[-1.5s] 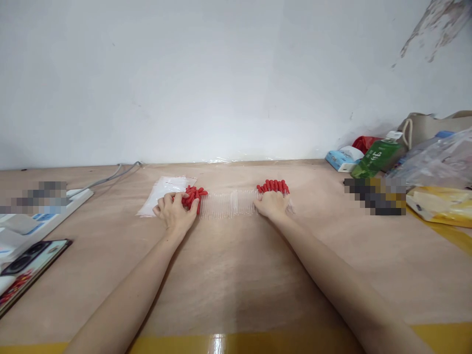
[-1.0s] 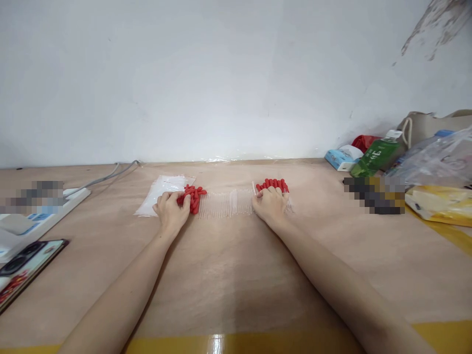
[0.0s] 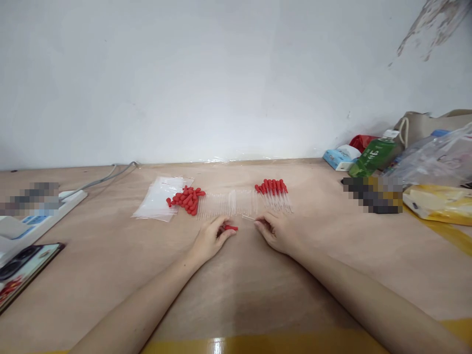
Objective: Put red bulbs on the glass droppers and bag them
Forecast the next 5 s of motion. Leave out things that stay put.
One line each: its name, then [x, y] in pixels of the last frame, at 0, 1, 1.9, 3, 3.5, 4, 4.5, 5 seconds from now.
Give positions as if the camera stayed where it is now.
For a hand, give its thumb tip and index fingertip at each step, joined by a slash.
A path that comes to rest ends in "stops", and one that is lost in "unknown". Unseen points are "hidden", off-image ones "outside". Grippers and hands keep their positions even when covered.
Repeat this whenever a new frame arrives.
red rubber bulb: [231, 228] [233, 232] [255, 193] hidden hidden hidden hidden hidden
clear glass dropper tube: [250, 218] [245, 231] [263, 201] hidden hidden hidden hidden hidden
red rubber bulb: hidden hidden hidden hidden [166, 203] [194, 193] [229, 220] [230, 230]
clear glass dropper tube: hidden hidden hidden hidden [254, 191] [248, 215] [244, 221] [243, 228]
left hand: [234, 230]/[234, 224] [237, 234]/[239, 236] [230, 227]/[233, 221] [198, 203]/[196, 204] [168, 201]/[168, 199] [191, 198]/[191, 195] [232, 225]/[233, 218] [236, 231]/[238, 232]
right hand: [259, 223]/[257, 225] [253, 229]/[252, 233] [265, 207]/[265, 212] [256, 200]/[259, 205] [256, 199]/[257, 201] [256, 222]/[249, 217] [252, 226]/[247, 224] [252, 227]/[247, 229]

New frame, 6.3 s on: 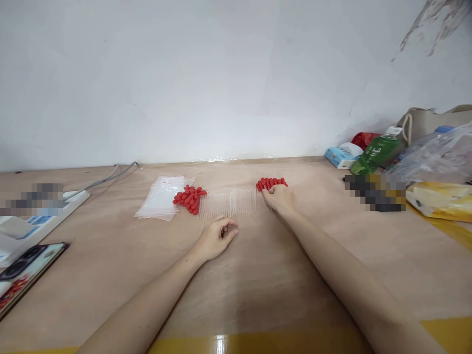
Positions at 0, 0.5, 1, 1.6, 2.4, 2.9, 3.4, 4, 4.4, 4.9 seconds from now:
red rubber bulb: hidden hidden [181, 200] [182, 201] [232, 224] [236, 230] [237, 231] [254, 186] stops
clear glass dropper tube: hidden hidden [252, 191] [253, 193] [247, 219] [247, 228] [246, 229] [258, 196] hidden hidden
left hand: [236, 231]/[238, 228] [236, 232]/[238, 229] [190, 198]/[185, 198] [187, 200]/[183, 199] [237, 225]/[238, 224] [239, 231]/[243, 232] [240, 232]/[244, 232] [232, 226]/[233, 223] stops
right hand: [266, 191]/[270, 200] [258, 197]/[261, 202] [256, 197]/[259, 199] [256, 197]/[258, 198] [258, 222]/[254, 222] [259, 225]/[252, 228] [254, 227]/[252, 232] [262, 195]/[263, 202] [258, 195]/[261, 200] [251, 198]/[255, 204]

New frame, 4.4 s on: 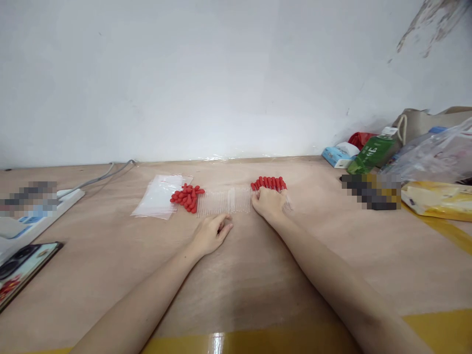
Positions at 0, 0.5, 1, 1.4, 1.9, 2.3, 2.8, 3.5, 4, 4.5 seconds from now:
red rubber bulb: hidden hidden [173, 199] [167, 198] [175, 184] [230, 217] [230, 216] [231, 227] [232, 228] [255, 187]
clear glass dropper tube: hidden hidden [250, 202] [253, 207] [254, 206] [248, 210] [243, 217] [244, 225] [244, 227] [262, 196]
left hand: [230, 225]/[232, 221] [230, 225]/[232, 222] [184, 195]/[180, 193] [177, 193]/[175, 194] [177, 189]/[176, 185] [236, 221]/[231, 218] [234, 220]/[234, 216] [238, 228]/[240, 229] [239, 229]/[241, 229] [234, 227]/[235, 224]
right hand: [256, 194]/[259, 199] [249, 197]/[253, 203] [254, 207]/[256, 209] [255, 213]/[258, 215] [257, 211]/[257, 212] [257, 215]/[252, 213] [253, 222]/[247, 221] [260, 221]/[249, 224] [250, 224]/[250, 231] [262, 195]/[265, 203]

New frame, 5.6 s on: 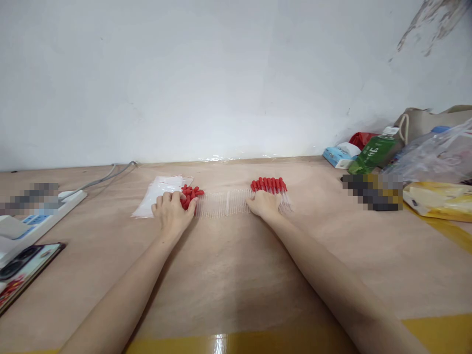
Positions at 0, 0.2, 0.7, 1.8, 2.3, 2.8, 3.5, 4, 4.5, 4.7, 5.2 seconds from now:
red rubber bulb: hidden hidden [184, 201] [232, 219] [232, 225] [234, 230] [231, 227] [251, 184] [250, 185] [250, 185] hidden
clear glass dropper tube: hidden hidden [258, 183] [247, 218] [245, 224] [247, 228] [246, 227] [255, 195] hidden hidden hidden
left hand: [196, 199]/[186, 200] [193, 200]/[183, 204] [188, 200]/[184, 202] [235, 223]/[238, 220] [237, 227]/[241, 227] [241, 232]/[242, 233] [238, 230]/[240, 225] [234, 229]/[235, 221] [226, 218]/[225, 217] [201, 201]/[194, 202] [187, 204]/[185, 203]
right hand: [251, 199]/[254, 204] [251, 197]/[253, 204] [258, 188]/[259, 191] [256, 221]/[250, 220] [254, 224]/[247, 225] [251, 226]/[255, 232] [255, 225]/[255, 226] [256, 195]/[257, 203] [249, 198]/[253, 203] [247, 199]/[252, 205] [249, 198]/[249, 203]

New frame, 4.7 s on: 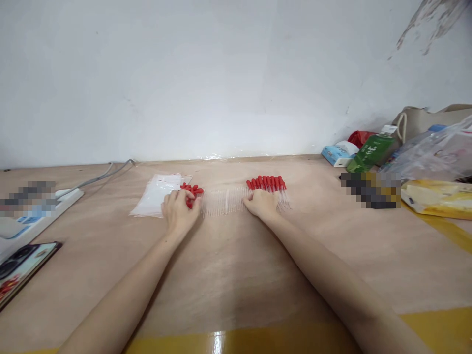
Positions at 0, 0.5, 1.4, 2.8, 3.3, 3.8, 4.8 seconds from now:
red rubber bulb: hidden [180, 203] [230, 219] [231, 229] [250, 186] [249, 183] hidden
clear glass dropper tube: hidden [245, 189] [245, 217] [245, 227] [260, 196] hidden hidden
left hand: [200, 200]/[194, 201] [186, 202]/[184, 202] [234, 222]/[237, 220] [238, 231]/[239, 233] [236, 227]/[236, 223] [235, 229]/[236, 228] [190, 205]/[188, 202]
right hand: [247, 198]/[252, 204] [248, 196]/[248, 201] [255, 220]/[250, 220] [251, 227]/[253, 234] [263, 199]/[266, 208] [254, 189]/[257, 196] [250, 187]/[251, 191]

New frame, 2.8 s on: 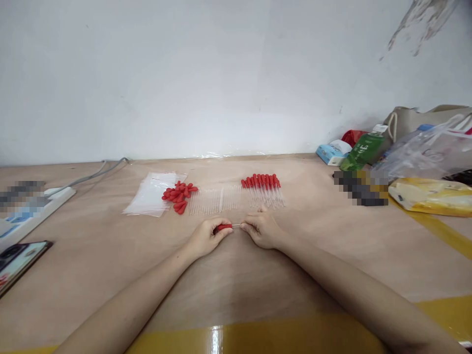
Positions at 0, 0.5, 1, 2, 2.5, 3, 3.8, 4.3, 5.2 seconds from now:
red rubber bulb: [224, 227] [244, 184] [243, 182] hidden hidden hidden hidden hidden hidden
clear glass dropper tube: [237, 225] [253, 194] hidden hidden hidden hidden hidden hidden hidden
red rubber bulb: hidden hidden hidden [174, 197] [189, 196] [223, 215] [226, 226] [226, 228] [245, 181]
clear glass dropper tube: hidden hidden hidden [243, 180] [256, 204] [237, 215] [238, 223] [238, 226] [251, 191]
left hand: [231, 229]/[232, 231] [229, 225]/[229, 221] [228, 227]/[229, 226] [183, 203]/[181, 201] [197, 202]/[200, 199] [225, 217]/[228, 214] [232, 226]/[235, 228] [233, 230]/[235, 230] [227, 226]/[229, 224]
right hand: [243, 225]/[245, 231] [256, 197]/[259, 206] [248, 188]/[251, 195] [244, 185]/[245, 189] [256, 206]/[254, 205] [248, 222]/[240, 218] [250, 222]/[241, 222] [243, 225]/[243, 231] [253, 186]/[256, 192]

